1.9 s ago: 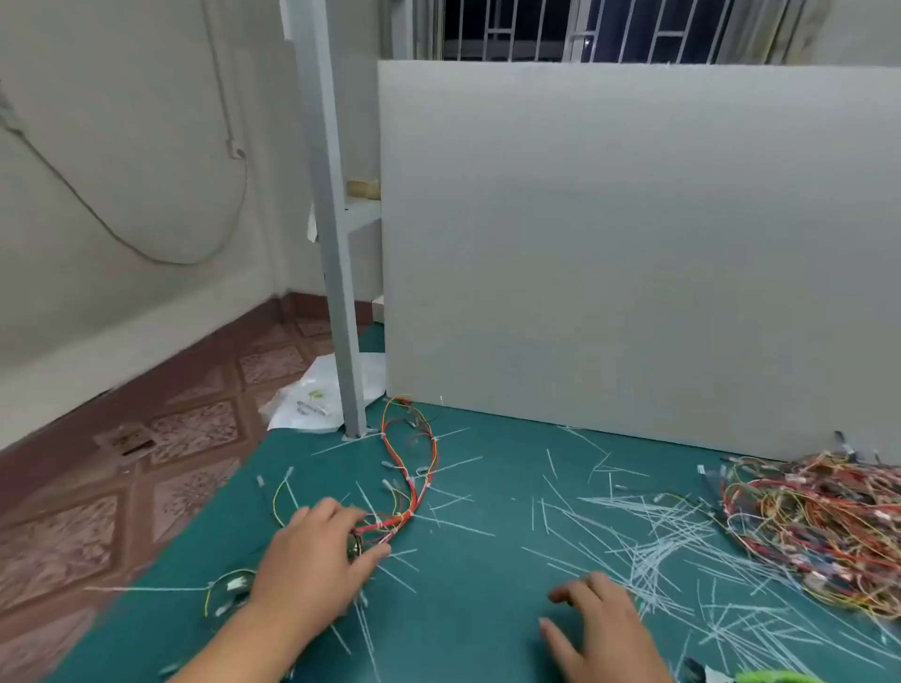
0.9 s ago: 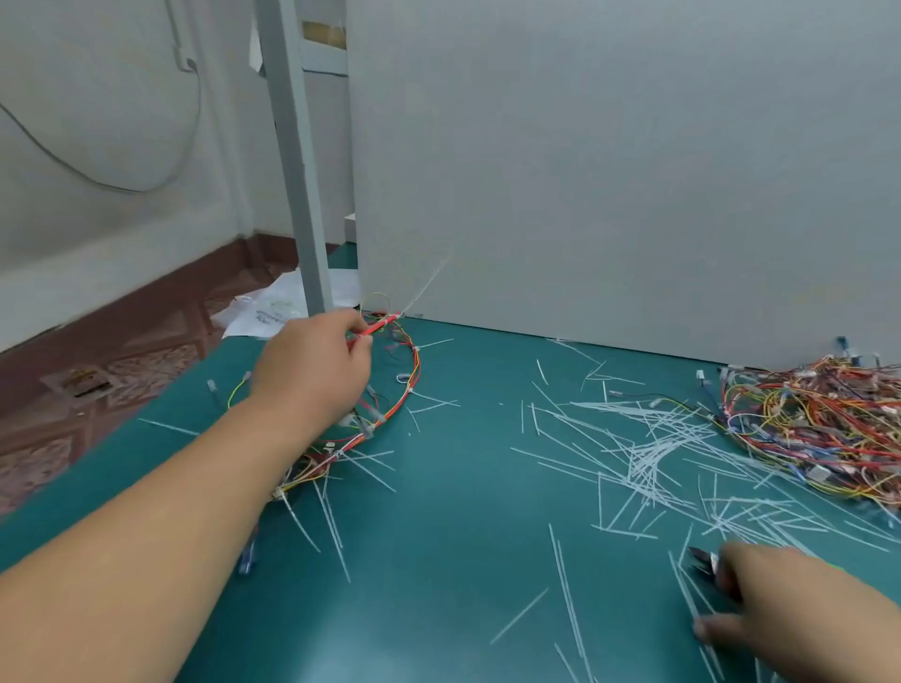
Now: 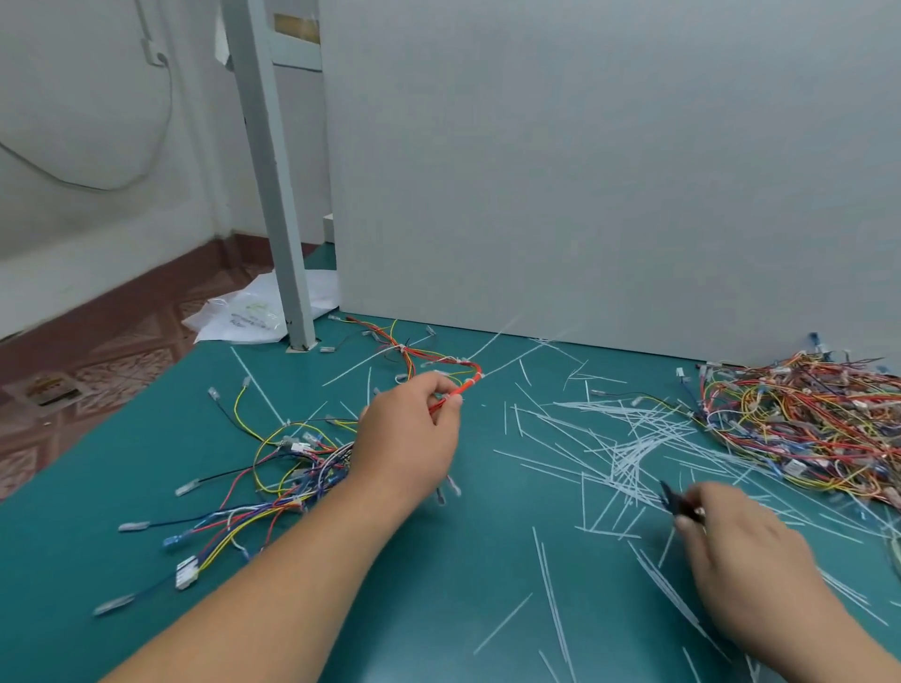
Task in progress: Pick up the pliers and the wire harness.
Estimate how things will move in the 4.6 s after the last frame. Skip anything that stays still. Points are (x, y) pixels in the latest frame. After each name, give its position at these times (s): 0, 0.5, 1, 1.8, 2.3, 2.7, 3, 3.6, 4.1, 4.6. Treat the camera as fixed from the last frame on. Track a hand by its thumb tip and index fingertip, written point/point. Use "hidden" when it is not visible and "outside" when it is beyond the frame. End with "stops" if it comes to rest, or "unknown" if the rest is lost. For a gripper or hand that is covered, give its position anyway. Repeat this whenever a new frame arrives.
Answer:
green-handled cutting pliers: (679, 504) (524, 454) (547, 457) (582, 458) (575, 454) (616, 448) (618, 452) (598, 454) (588, 451) (605, 447)
multicolored wire harness: (345, 444) (373, 446) (446, 428) (455, 448) (443, 445) (446, 417) (442, 407) (444, 415) (466, 427) (479, 444)
left hand: (452, 393)/(455, 400) (483, 401)/(489, 391) (459, 416)/(453, 381) (453, 437)/(446, 448) (406, 417)/(362, 425) (321, 417)/(313, 411) (286, 411)/(273, 411) (395, 376)/(384, 396) (382, 333)/(390, 360) (446, 469)/(471, 447)
right hand: (671, 514)/(674, 509) (523, 396)/(515, 408) (538, 397)/(541, 400) (574, 388)/(569, 393) (567, 388)/(561, 393) (614, 380)/(610, 389) (628, 393)/(621, 397) (607, 392)/(599, 391) (593, 394)/(584, 390) (617, 394)/(609, 398)

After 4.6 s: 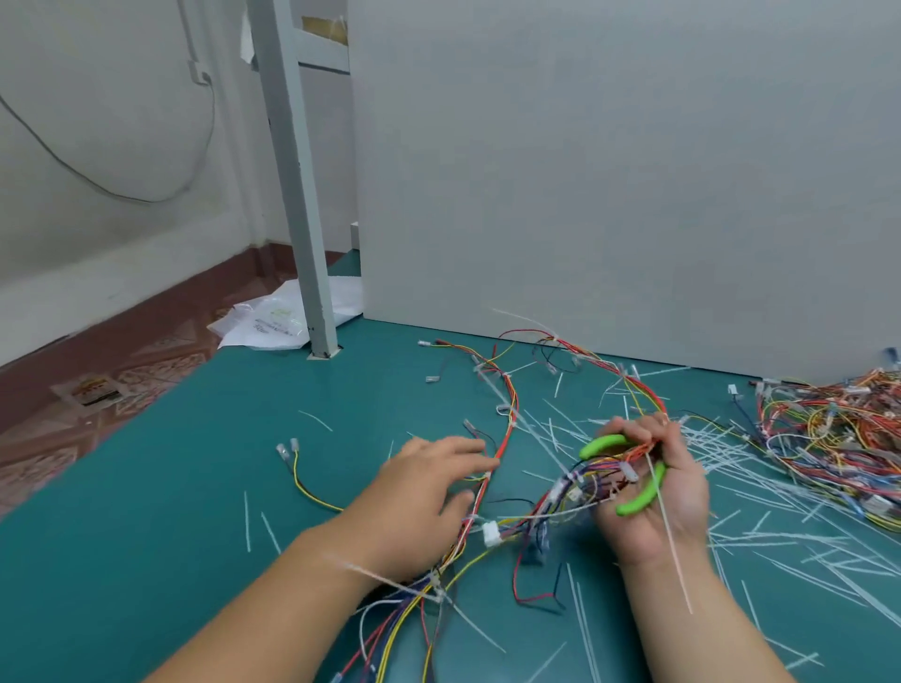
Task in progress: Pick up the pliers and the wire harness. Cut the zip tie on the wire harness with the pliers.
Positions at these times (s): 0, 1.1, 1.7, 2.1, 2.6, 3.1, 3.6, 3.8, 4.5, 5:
green-handled cutting pliers: (648, 472) (632, 474) (600, 480) (545, 484) (584, 481) (577, 484) (561, 492) (598, 467) (618, 477) (565, 476)
multicolored wire harness: (507, 465) (434, 402) (428, 399) (432, 391) (439, 388) (446, 385) (444, 387) (445, 387) (452, 384) (443, 390)
left hand: (469, 491)/(497, 468) (548, 470)/(529, 458) (452, 411)/(455, 418) (510, 455)/(517, 417) (533, 469)/(505, 403) (534, 485)/(521, 453) (479, 423)/(483, 428) (490, 433)/(492, 431) (390, 407)/(369, 367) (524, 450)/(549, 447)
right hand: (664, 414)/(656, 418) (652, 411)/(637, 409) (622, 422)/(597, 434) (537, 430)/(530, 426) (579, 417)/(569, 420) (564, 421)/(553, 422) (569, 421)/(557, 436) (572, 419)/(571, 409) (609, 411)/(605, 410) (546, 434)/(539, 421)

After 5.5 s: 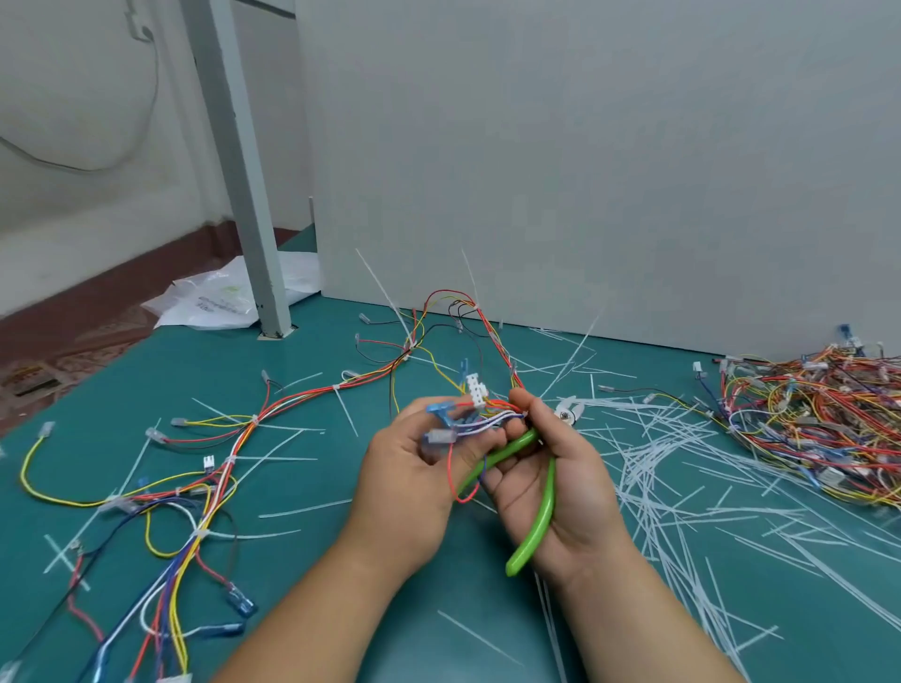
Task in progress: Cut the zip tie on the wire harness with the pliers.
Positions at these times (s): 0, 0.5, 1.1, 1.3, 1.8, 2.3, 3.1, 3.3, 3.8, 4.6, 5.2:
green-handled cutting pliers: (538, 458) (525, 446) (538, 428) (529, 438) (554, 466) (528, 473) (465, 447) (461, 449) (474, 439) (474, 441) (477, 433)
multicolored wire harness: (394, 369) (395, 373) (386, 377) (387, 377) (391, 370) (390, 380) (366, 376) (359, 379) (360, 385) (371, 380) (377, 382)
left hand: (496, 435)/(484, 405) (424, 356)/(428, 361) (424, 378)/(451, 393) (456, 392)/(467, 415) (489, 423)/(475, 399) (497, 444)/(510, 427) (425, 399)/(444, 415) (408, 390)/(427, 413) (426, 393)/(430, 397) (433, 408)/(442, 403) (438, 414)/(459, 418)
right hand: (518, 398)/(503, 392) (510, 453)/(508, 377) (507, 402)/(505, 398) (491, 411)/(488, 422) (542, 394)/(539, 412) (503, 413)/(491, 414) (442, 476)/(443, 413) (440, 481)/(446, 405) (453, 457)/(457, 403) (455, 457)/(455, 401) (463, 445)/(465, 403)

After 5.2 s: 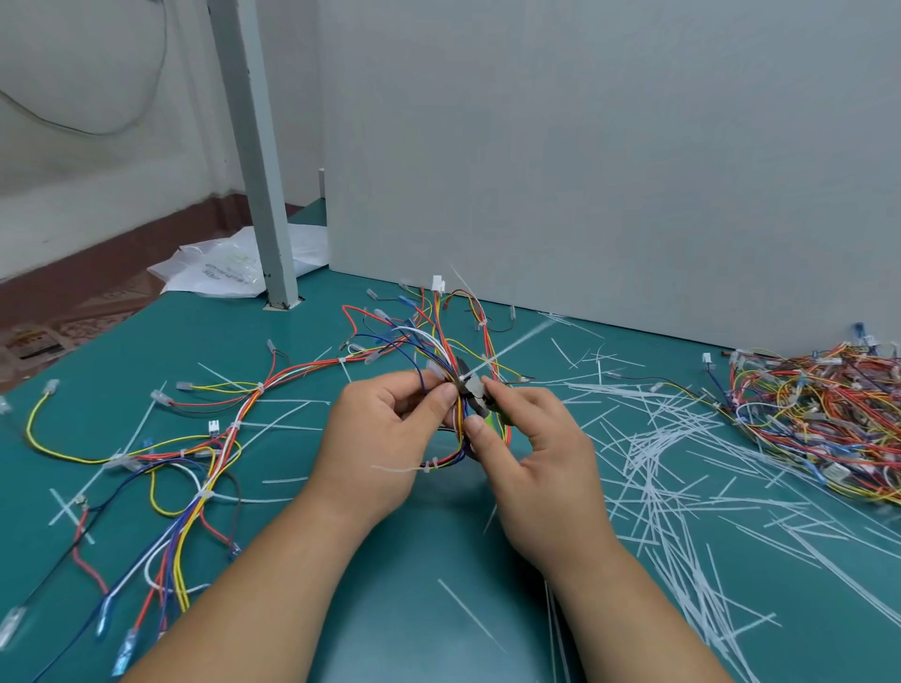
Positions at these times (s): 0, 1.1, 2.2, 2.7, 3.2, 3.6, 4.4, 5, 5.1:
green-handled cutting pliers: (486, 408) (483, 414) (527, 401) (530, 403) (548, 397) (557, 396) (517, 409) (556, 407) (563, 406)
left hand: (446, 388)/(469, 392) (439, 377)/(457, 395) (510, 430)/(502, 374) (463, 379)/(464, 353) (461, 379)/(460, 361) (454, 376)/(455, 355) (484, 400)/(483, 391) (460, 394)/(457, 396) (454, 389)/(451, 394)
right hand: (472, 419)/(475, 379) (461, 431)/(486, 375) (512, 395)/(491, 364) (532, 387)/(503, 364) (556, 386)/(517, 367) (558, 376)/(526, 366) (519, 388)/(480, 374) (531, 375)/(532, 396) (526, 370)/(542, 397)

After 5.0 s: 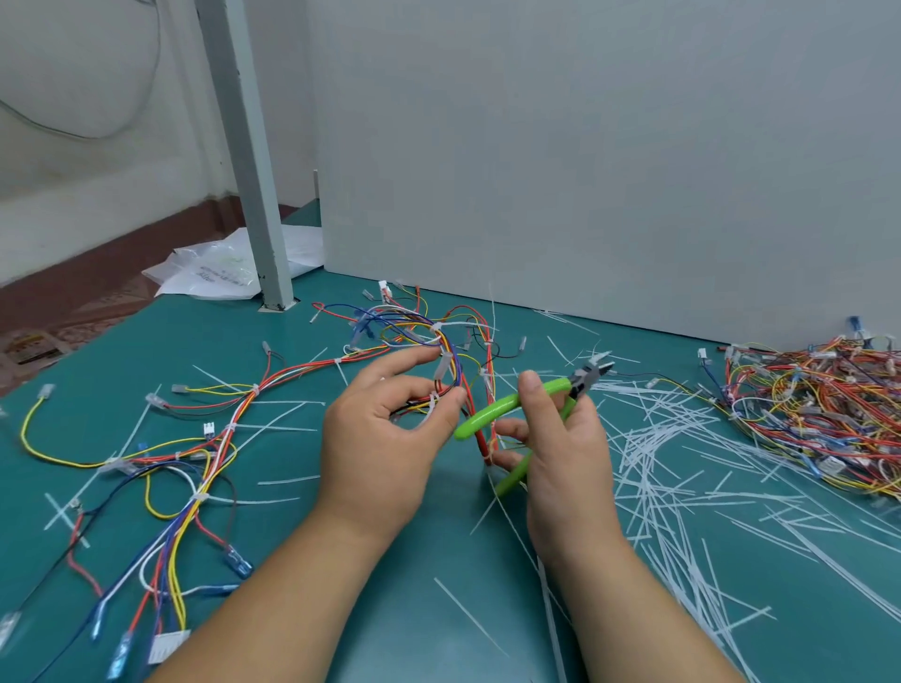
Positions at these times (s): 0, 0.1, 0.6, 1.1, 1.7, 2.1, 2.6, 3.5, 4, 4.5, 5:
green-handled cutting pliers: (549, 404) (556, 404) (559, 406) (549, 402) (561, 401) (549, 401) (518, 390) (502, 401) (514, 401) (508, 401) (502, 400)
multicolored wire harness: (380, 348) (372, 347) (360, 349) (382, 348) (397, 347) (398, 349) (386, 349) (388, 349) (390, 350) (397, 348) (404, 345)
left hand: (454, 393)/(450, 395) (448, 388)/(444, 393) (426, 374)/(427, 381) (465, 397)/(462, 403) (512, 451)/(506, 432) (505, 426)/(519, 421) (467, 393)/(469, 375) (485, 413)/(504, 387) (486, 424)/(500, 411) (484, 429)/(496, 418) (504, 432)/(504, 402)
right hand: (523, 373)/(526, 394) (519, 368)/(536, 395) (568, 393)/(566, 398) (521, 376)/(507, 395) (511, 386)/(509, 382) (536, 381)/(509, 363) (492, 412)/(516, 376) (479, 427)/(484, 363) (493, 423)/(494, 366) (489, 426)/(476, 407) (476, 433)/(466, 400)

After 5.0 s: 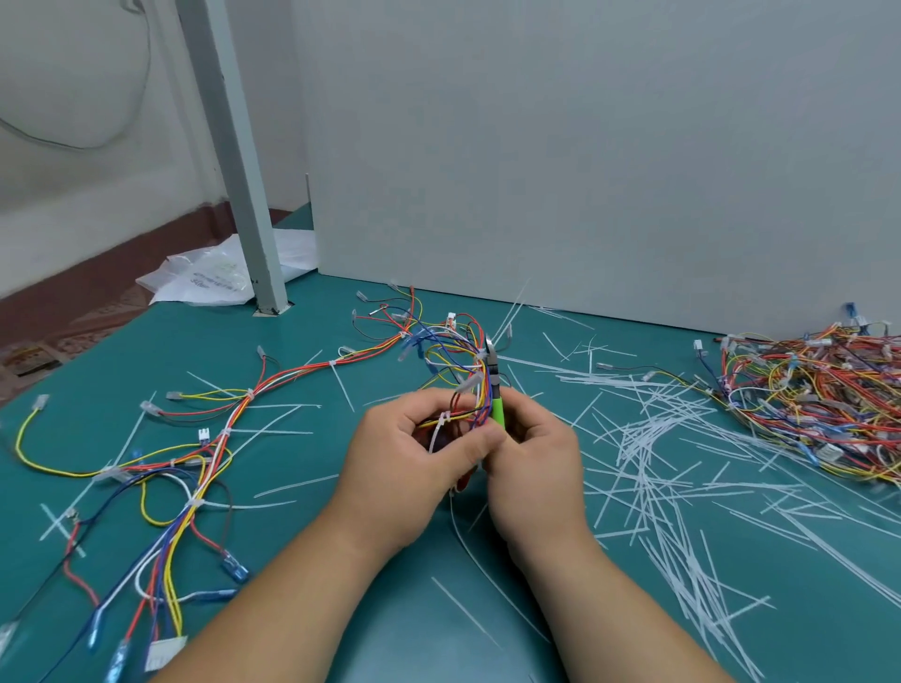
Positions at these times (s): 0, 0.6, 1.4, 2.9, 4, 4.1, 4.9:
multicolored wire harness: (394, 345) (394, 343) (377, 350) (373, 356) (389, 351) stops
left hand: (496, 429)/(495, 399) (489, 419)/(494, 377) (472, 408)/(478, 370) (456, 379)/(457, 359) (470, 398)/(480, 371) (471, 400)/(480, 370) (462, 391)/(466, 357)
right hand: (470, 431)/(459, 398) (465, 421)/(465, 392) (458, 431)/(446, 373) (462, 418)/(457, 384) (457, 410)/(463, 392) (461, 409)/(463, 399) (454, 407)/(457, 398)

